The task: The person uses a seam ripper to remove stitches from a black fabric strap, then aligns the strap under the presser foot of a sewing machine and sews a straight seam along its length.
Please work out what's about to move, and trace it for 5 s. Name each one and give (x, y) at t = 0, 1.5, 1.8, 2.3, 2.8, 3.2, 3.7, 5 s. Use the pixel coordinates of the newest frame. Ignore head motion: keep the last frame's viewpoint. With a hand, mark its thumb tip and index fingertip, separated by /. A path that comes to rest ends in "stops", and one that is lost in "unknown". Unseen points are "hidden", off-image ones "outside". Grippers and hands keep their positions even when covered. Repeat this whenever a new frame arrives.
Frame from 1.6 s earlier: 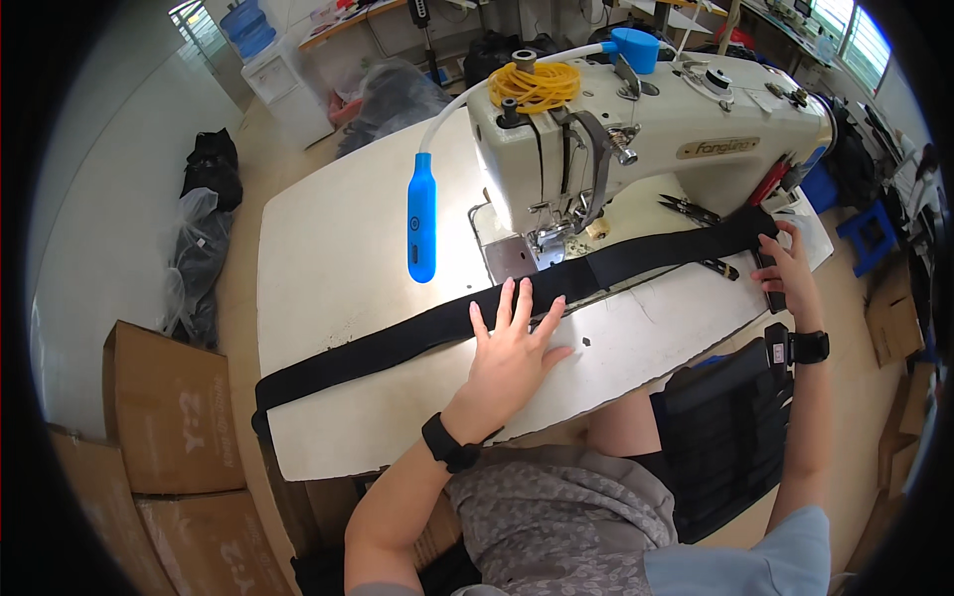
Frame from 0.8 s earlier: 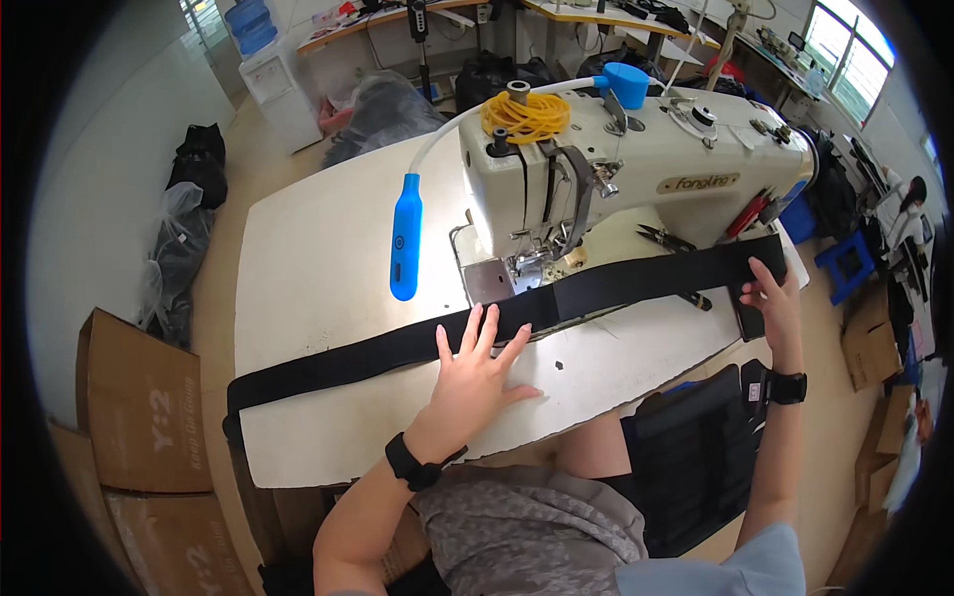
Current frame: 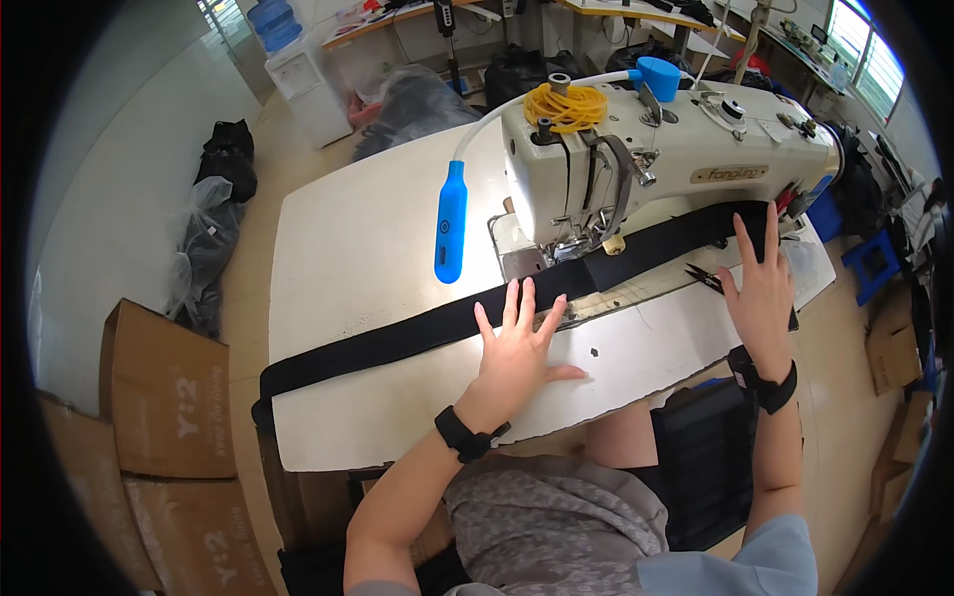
left hand: (580, 379)/(560, 298) (584, 369)/(565, 292) (587, 364)/(565, 289) (587, 357)/(562, 282) unknown
right hand: (733, 272)/(744, 217) (611, 316)/(580, 287) (603, 302)/(575, 272) (595, 298)/(574, 267) (599, 318)/(583, 280) (600, 321)/(580, 284) (598, 316)/(578, 282) (607, 316)/(581, 286)

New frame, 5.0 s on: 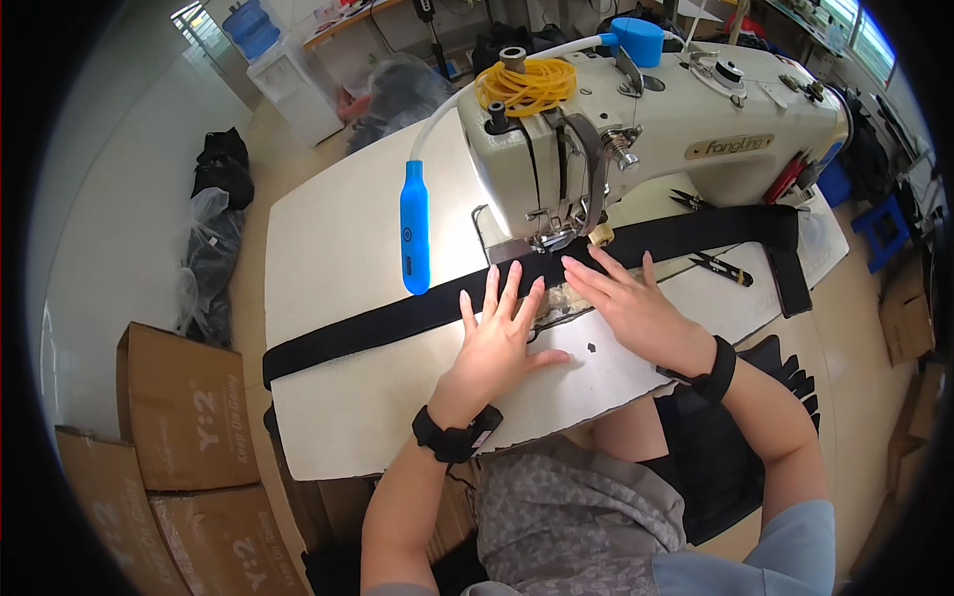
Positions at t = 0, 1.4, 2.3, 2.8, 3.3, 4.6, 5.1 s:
long black fabric strap: (543, 268) (564, 261) (557, 263) (570, 261) (559, 264) (540, 265) (538, 265)
right hand: (607, 305)/(578, 274) (776, 226)/(805, 218) (792, 227)/(811, 183) (735, 238)/(730, 189) (726, 251)/(739, 185) (616, 288)/(568, 272) (612, 286)/(570, 270)

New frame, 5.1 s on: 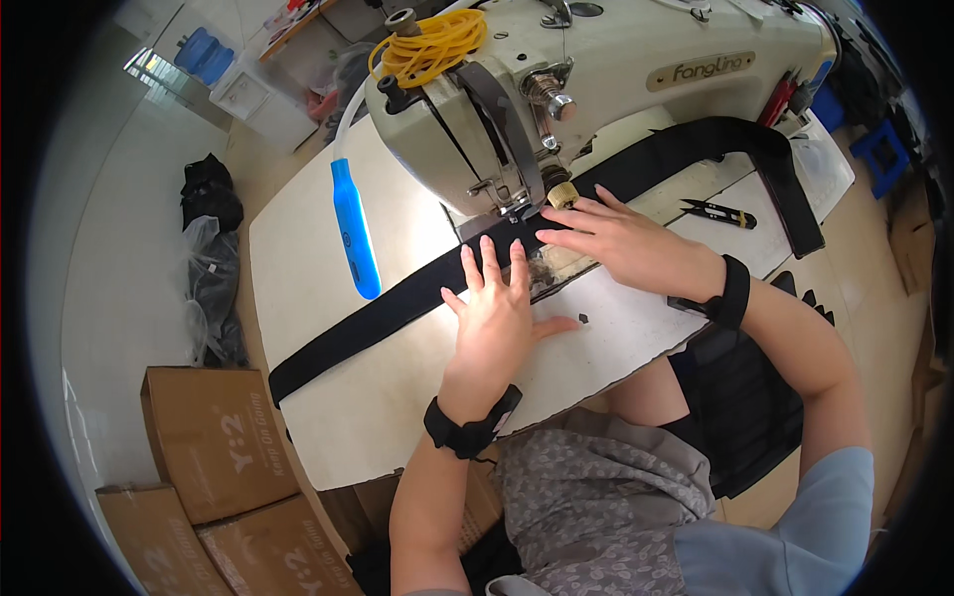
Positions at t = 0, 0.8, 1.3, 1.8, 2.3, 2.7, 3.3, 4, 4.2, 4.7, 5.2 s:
long black fabric strap: (516, 235) (515, 231) (513, 227) (514, 224) (512, 216) stops
left hand: (574, 330)/(511, 245) (574, 331)/(507, 239) (571, 331)/(502, 234) stops
right hand: (600, 246)/(551, 236) (605, 238)/(545, 228) (590, 237)/(549, 226) (588, 232)/(547, 221) (599, 227)/(545, 219) (600, 224)/(549, 216) (618, 216)/(579, 192) (617, 203)/(579, 179) (620, 203)/(582, 181) (643, 208)/(613, 182) (765, 170)/(774, 131)

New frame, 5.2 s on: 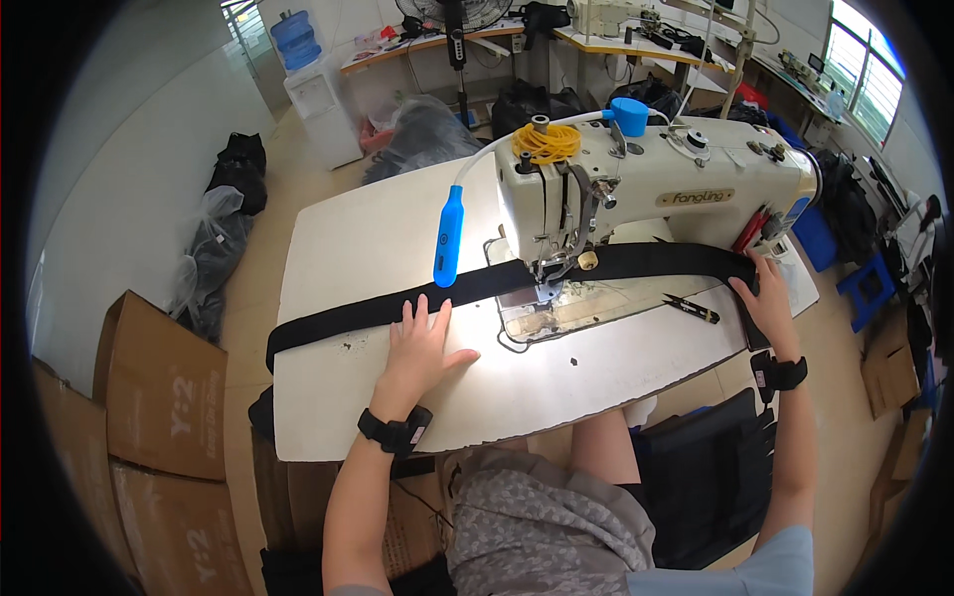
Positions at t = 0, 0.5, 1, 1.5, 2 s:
left hand: (477, 356)/(443, 303) (470, 344)/(450, 303) (476, 378)/(455, 330) (491, 351)/(476, 308) (477, 363)/(468, 327)
right hand: (736, 279)/(750, 250) (723, 269)/(739, 242) (725, 265)/(736, 232) (774, 320)/(777, 289) (766, 353)/(769, 333)

